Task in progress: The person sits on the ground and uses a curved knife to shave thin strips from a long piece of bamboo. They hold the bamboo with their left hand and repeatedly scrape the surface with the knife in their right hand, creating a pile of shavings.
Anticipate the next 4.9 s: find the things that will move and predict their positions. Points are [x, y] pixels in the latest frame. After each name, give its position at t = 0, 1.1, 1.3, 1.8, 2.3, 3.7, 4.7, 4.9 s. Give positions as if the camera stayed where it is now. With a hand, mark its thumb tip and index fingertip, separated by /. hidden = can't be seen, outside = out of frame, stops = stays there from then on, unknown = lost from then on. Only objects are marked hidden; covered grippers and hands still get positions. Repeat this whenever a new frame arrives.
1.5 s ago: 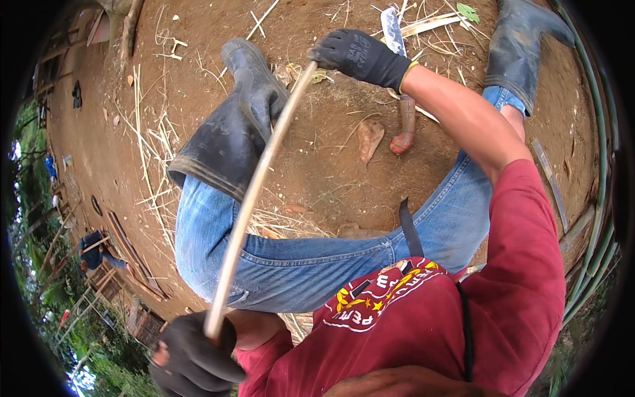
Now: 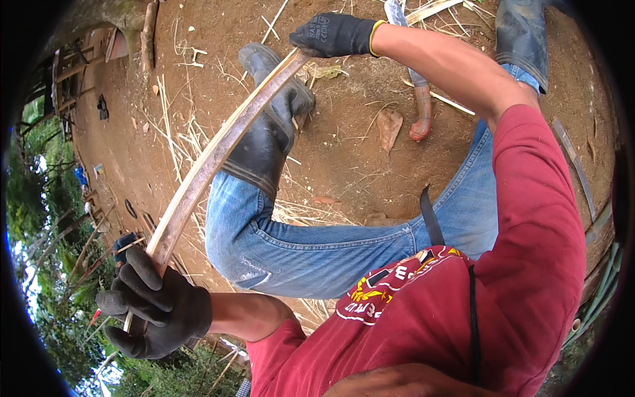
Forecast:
long bamboo strip: [203, 171] [166, 125] [147, 91] [158, 74] [166, 63] [174, 78] [170, 87] [170, 88]
knife with curved wooden handle: [417, 74] [413, 69] [419, 77] [366, 74] [356, 58] [368, 80] [317, 71] [300, 77]
left hand: [110, 333]/[140, 324] [55, 252]/[57, 227] [26, 198]/[31, 154] [26, 178]/[35, 139] unknown
right hand: [305, 50]/[295, 40] [414, 68]/[419, 63] [412, 74]/[406, 60] [377, 90]/[370, 69] [360, 64]/[361, 58] [365, 64]/[353, 80] [310, 53]/[311, 76] [289, 58]/[290, 87]

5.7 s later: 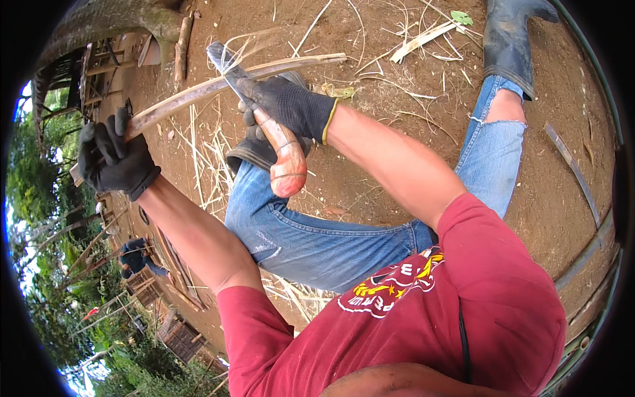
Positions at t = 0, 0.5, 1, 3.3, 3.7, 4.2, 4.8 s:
long bamboo strip: [193, 95] [178, 97] [175, 102] [172, 114] [187, 111] [183, 105] [149, 126]
knife with curved wooden handle: [250, 99] [270, 89] [231, 109] [392, 121] stops
left hand: [82, 144]/[88, 134] [76, 138]/[69, 105] [81, 150]/[67, 120] [81, 181]/[86, 118] [76, 201]/[84, 126] [69, 190]/[84, 105] [71, 186]/[59, 123]
right hand: [251, 90]/[255, 108] [264, 79]/[269, 97] [218, 97]/[228, 117] outside [261, 87]/[254, 69] [257, 76]/[254, 64] outside

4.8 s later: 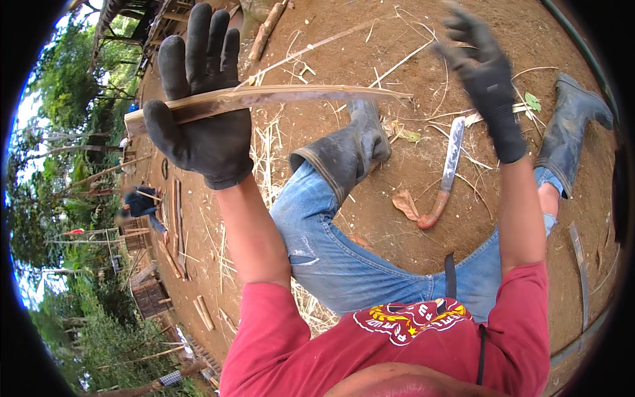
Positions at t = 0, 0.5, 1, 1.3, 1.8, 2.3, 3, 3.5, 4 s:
long bamboo strip: [253, 96] [229, 105] [277, 90] [284, 98] [290, 99] [281, 96] [271, 96] [297, 98] [317, 97]
left hand: [136, 113]/[153, 40] [153, 112]/[185, 21] [147, 121]/[192, 56] [135, 140]/[206, 47] [136, 145]/[231, 36] [132, 124]/[214, 46] [135, 117]/[194, 32] [136, 147]/[222, 74] [139, 154]/[217, 90]
right hand: [440, 19]/[459, 3] [279, 98]/[276, 71] outside [356, 103]/[358, 82] [360, 88]/[364, 79] [340, 98]/[346, 84] outside [391, 102]/[392, 87] [432, 42]/[434, 35]

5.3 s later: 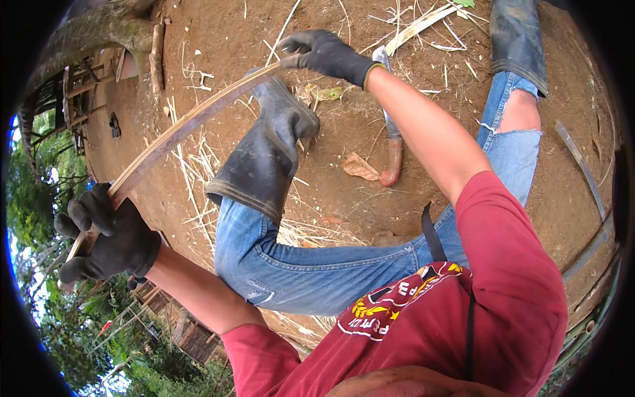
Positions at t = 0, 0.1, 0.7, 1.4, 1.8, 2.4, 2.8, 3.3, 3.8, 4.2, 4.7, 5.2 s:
long bamboo strip: [174, 136] [170, 138] [159, 138] [110, 203] [109, 204] [120, 195] [119, 197] [101, 258] [137, 175] [123, 205] [198, 203] [199, 205]
left hand: [71, 295]/[68, 229] [70, 293]/[66, 228] [65, 266]/[57, 184] [75, 274]/[54, 172] [74, 273]/[63, 162] [76, 261]/[67, 165] [80, 292]/[48, 187] [84, 298]/[44, 190] [84, 287]/[50, 196] [94, 313]/[61, 226] [176, 376]/[188, 350] [193, 381]/[207, 359]
right hand: [285, 56]/[288, 47] [272, 69]/[276, 60] outside [150, 119]/[145, 103] [44, 140]/[56, 145] outside [191, 143]/[175, 110] [110, 79]/[109, 85] [218, 110]/[215, 88] [208, 101]/[216, 86] [288, 82]/[286, 67] [274, 105]/[287, 98]

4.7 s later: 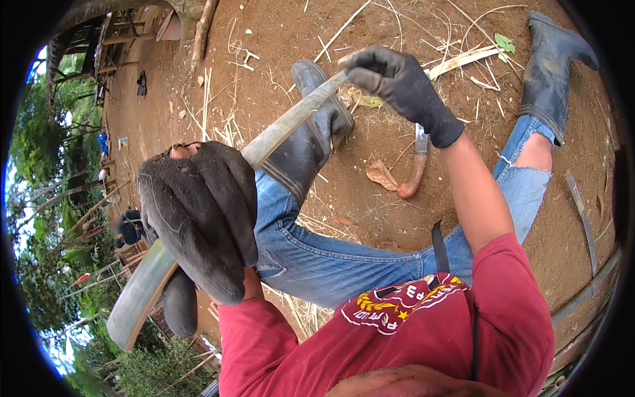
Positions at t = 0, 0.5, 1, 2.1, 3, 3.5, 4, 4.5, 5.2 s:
long bamboo strip: [260, 149] [260, 152] [309, 210] [341, 264] [326, 288] [331, 276] [333, 275] [320, 260] [309, 255]
knife with curved wooden handle: [421, 144] [421, 144] [422, 132] [441, 126] [299, 320] [314, 279] [389, 141] [284, 297] [365, 153]
left hand: [181, 327]/[214, 293] [202, 336]/[235, 307] [269, 386]/[285, 377] outside [281, 390]/outside [271, 370]/outside [276, 376]/outside [254, 373]/outside [232, 368]/[225, 396]
right hand: [353, 76]/[350, 63] [335, 92]/[346, 89] [414, 141]/[436, 128] [425, 136]/[423, 123] [357, 348]/[332, 324] [360, 317]/[344, 292] [409, 171]/[408, 149] [338, 326]/[309, 302] [383, 183]/[377, 154]

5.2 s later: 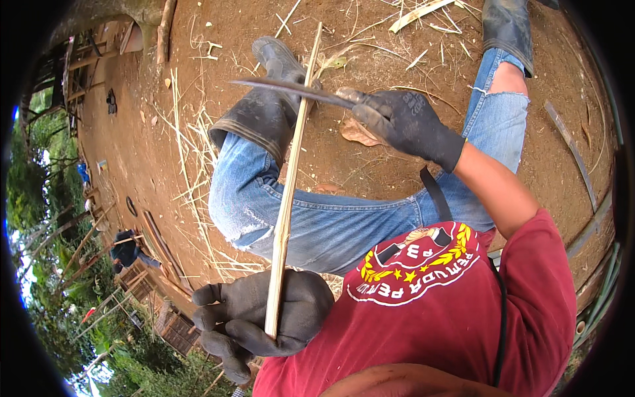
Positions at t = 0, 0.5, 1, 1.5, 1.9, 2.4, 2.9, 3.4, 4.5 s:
long bamboo strip: [290, 184] [311, 151] [319, 164] [305, 160] [304, 162] [317, 156] [302, 165] [294, 164] [315, 148]
knife with curved wooden handle: [337, 100] [390, 56] [342, 100] [325, 106] [333, 71] [376, 56] [329, 134] [314, 111] [396, 42]
left hand: [221, 340]/[216, 377] [280, 329]/[298, 336] [283, 342]/[301, 338] [255, 352]/[276, 341] [237, 357]/[261, 354] [261, 347]/[289, 337] [251, 342]/[279, 337] [234, 339]/[256, 334] [221, 239]/[252, 241]
right hand: [360, 121]/[349, 97] [384, 59]/[380, 61] [373, 132]/[355, 108] [348, 120]/[337, 95] [345, 81]/[351, 81] [385, 34]/[355, 48] [344, 151]/[349, 141] [325, 121]/[335, 116] [405, 22]/[376, 38]

